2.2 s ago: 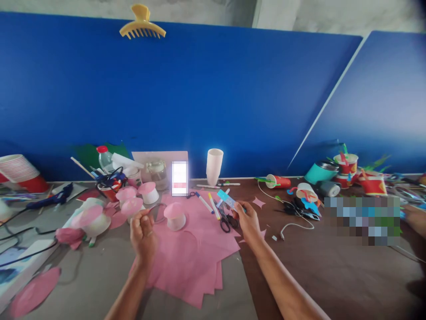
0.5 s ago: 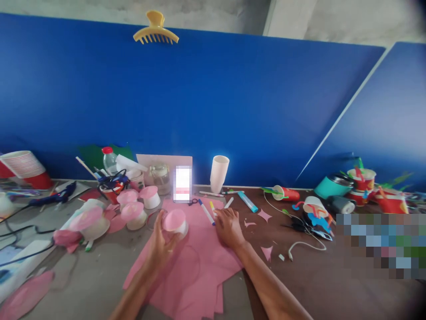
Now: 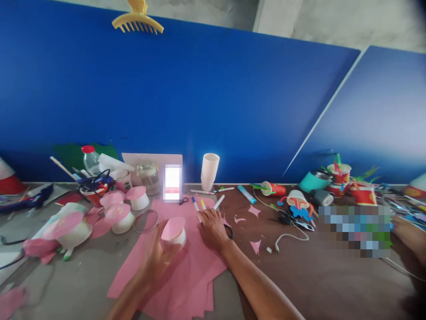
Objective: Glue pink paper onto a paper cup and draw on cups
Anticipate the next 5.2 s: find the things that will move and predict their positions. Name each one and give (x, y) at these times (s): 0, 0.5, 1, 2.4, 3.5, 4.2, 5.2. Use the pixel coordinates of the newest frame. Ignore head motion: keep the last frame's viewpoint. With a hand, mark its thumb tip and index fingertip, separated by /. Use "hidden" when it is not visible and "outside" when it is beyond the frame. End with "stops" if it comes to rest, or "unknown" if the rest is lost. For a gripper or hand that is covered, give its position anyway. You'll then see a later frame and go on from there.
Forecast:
white paper cup with pink paper top: (174, 233) (179, 241) (185, 252) stops
right hand: (200, 221)/(195, 214) (212, 207)/(210, 199) (199, 219)/(179, 227) (191, 224)/(181, 228) (191, 223)/(182, 226) (188, 224)/(180, 229) (188, 224)/(179, 231)

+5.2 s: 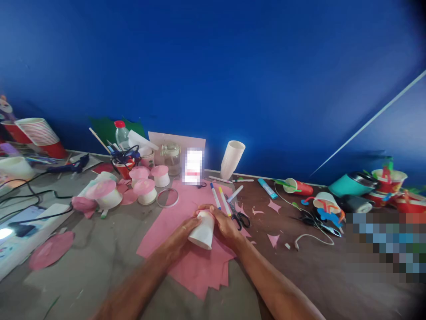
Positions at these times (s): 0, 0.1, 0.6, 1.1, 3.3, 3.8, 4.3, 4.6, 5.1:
white paper cup with pink paper top: (203, 229) (203, 230) (203, 229) (203, 228) hidden hidden hidden (205, 220) (205, 220)
white and yellow marker: (224, 201) (224, 201) (224, 201) (224, 201) (224, 201) (224, 201) (223, 186) (207, 199) (208, 199)
right hand: (210, 206)/(200, 210) (209, 206)/(200, 212) (211, 203)/(200, 210) (219, 200)/(202, 206) (220, 205)/(221, 195) (221, 203)/(221, 196) (226, 199)/(226, 188) (219, 204)/(211, 199) (220, 206)/(211, 201)

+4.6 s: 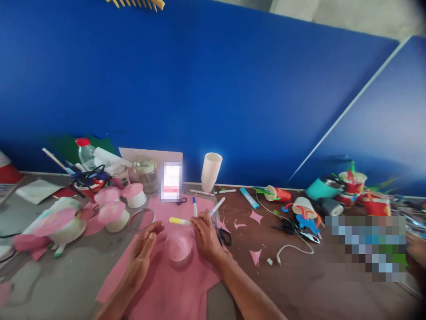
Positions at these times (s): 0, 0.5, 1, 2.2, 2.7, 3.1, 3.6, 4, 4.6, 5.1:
white and yellow marker: (182, 221) (186, 219) (182, 226) (179, 236) (183, 239) (183, 239) (188, 235) stops
left hand: (155, 232)/(159, 225) (157, 232)/(160, 227) (156, 232)/(162, 232) (166, 240)/(171, 241) unknown
right hand: (197, 225)/(188, 220) (199, 225)/(190, 221) (196, 227)/(188, 226) (189, 234)/(185, 236) (195, 233)/(188, 240) (195, 228)/(190, 237) (194, 230)/(187, 230) (186, 231)/(182, 235) (185, 233)/(183, 235) (183, 234)/(182, 236)

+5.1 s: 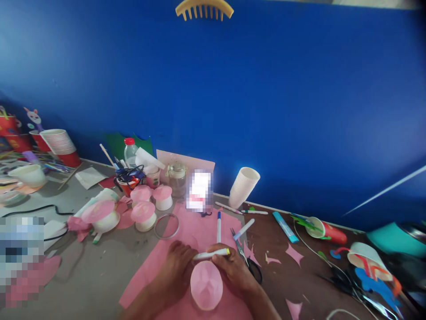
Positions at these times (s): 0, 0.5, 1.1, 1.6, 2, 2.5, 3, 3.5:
white and yellow marker: (211, 254) (211, 257) (210, 263) (231, 236) (214, 246) (218, 254) (219, 258) (221, 258)
left hand: (191, 258)/(199, 264) (191, 261)/(195, 268) (191, 260)/(195, 265) (170, 243)/(178, 241) (191, 248)/(197, 238) (200, 258)/(201, 265) unknown
right hand: (210, 255)/(207, 255) (210, 260)/(206, 257) (204, 269)/(199, 267) (232, 248)/(228, 250) (220, 251)/(214, 244) (209, 257)/(205, 256) (212, 256)/(208, 260) (213, 259)/(209, 264)

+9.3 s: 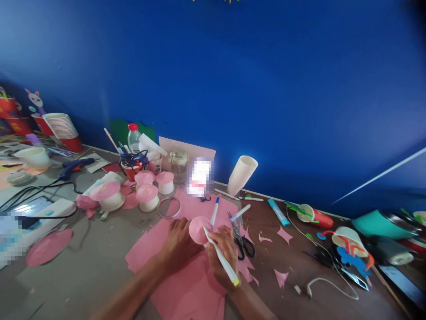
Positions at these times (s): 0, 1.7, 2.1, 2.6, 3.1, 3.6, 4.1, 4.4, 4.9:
white and yellow marker: (222, 257) (220, 257) (221, 259) (224, 261) (223, 257) (224, 258) (225, 261) (222, 269) (222, 266)
right hand: (212, 242)/(208, 237) (210, 241)/(205, 240) (210, 243)/(205, 242) (213, 243)/(208, 243) (214, 241)/(209, 239) (214, 242)/(209, 240) (213, 245)/(209, 244) (211, 251)/(205, 251) (211, 248)/(206, 248)

